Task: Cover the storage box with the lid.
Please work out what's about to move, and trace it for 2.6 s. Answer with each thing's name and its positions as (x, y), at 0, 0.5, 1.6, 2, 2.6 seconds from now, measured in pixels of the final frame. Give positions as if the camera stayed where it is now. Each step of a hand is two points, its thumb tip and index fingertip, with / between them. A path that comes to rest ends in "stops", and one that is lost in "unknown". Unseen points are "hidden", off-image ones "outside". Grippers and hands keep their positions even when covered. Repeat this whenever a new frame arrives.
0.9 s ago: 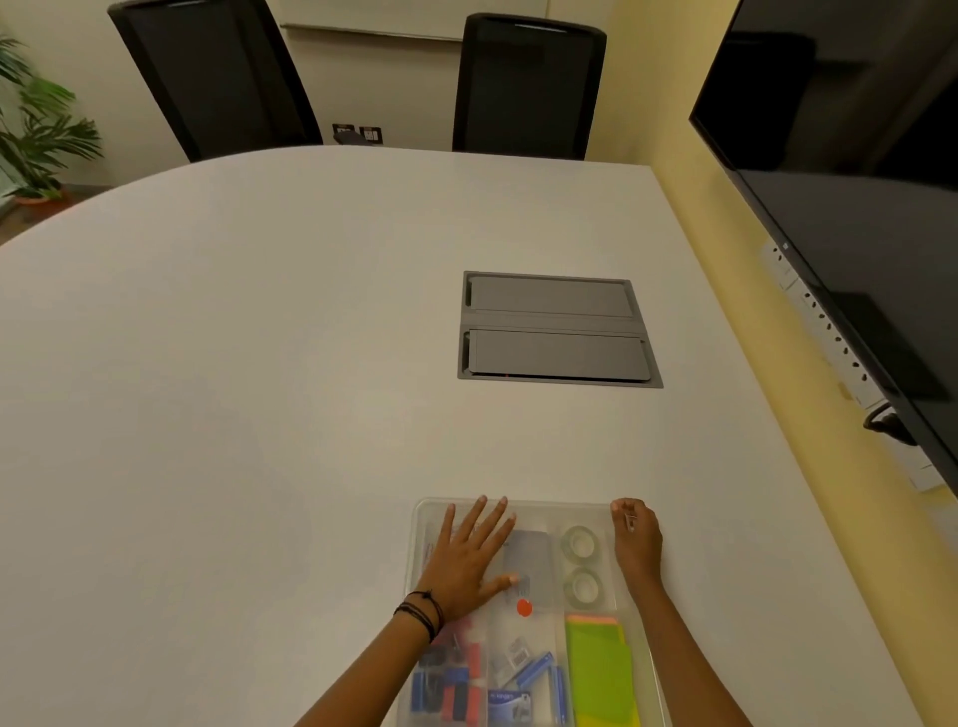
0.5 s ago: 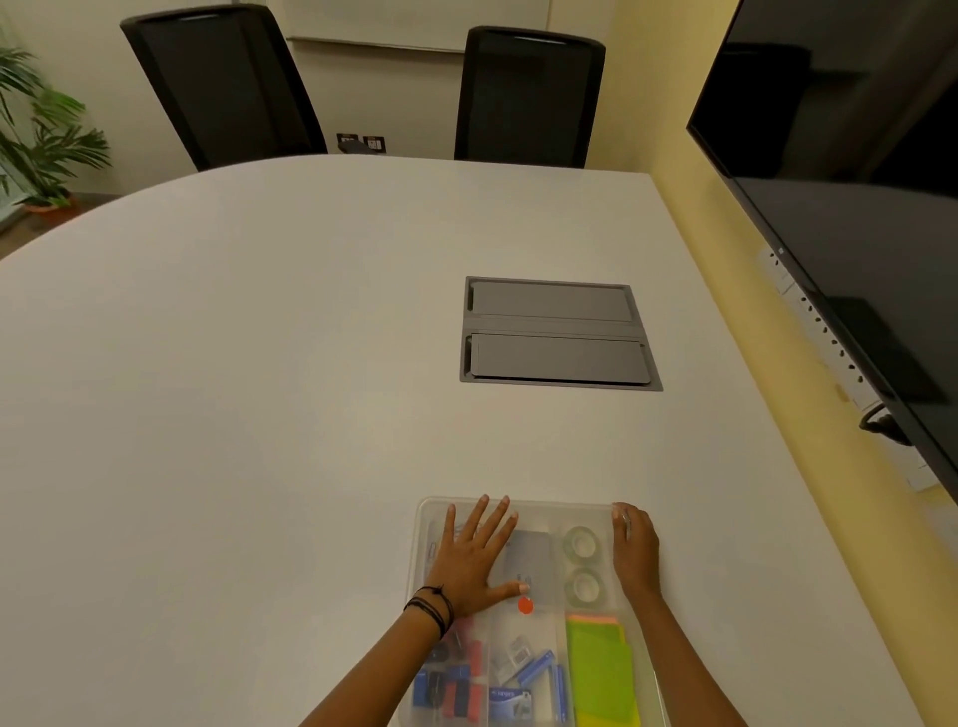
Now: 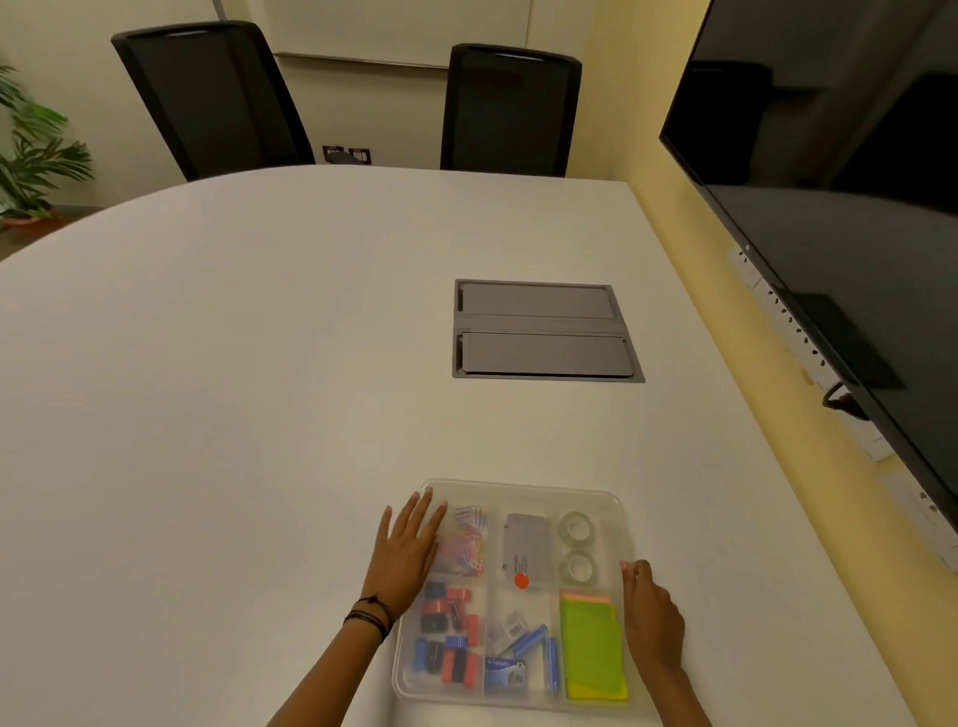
left hand: (437, 526)/(439, 513) (419, 577)/(408, 548) (410, 586)/(408, 567) (407, 600)/(403, 579) (490, 677)/(485, 603)
right hand: (627, 571)/(635, 588) (631, 584)/(632, 603) (529, 609)/(544, 566) (525, 606)/(536, 560) (534, 602)/(534, 564)

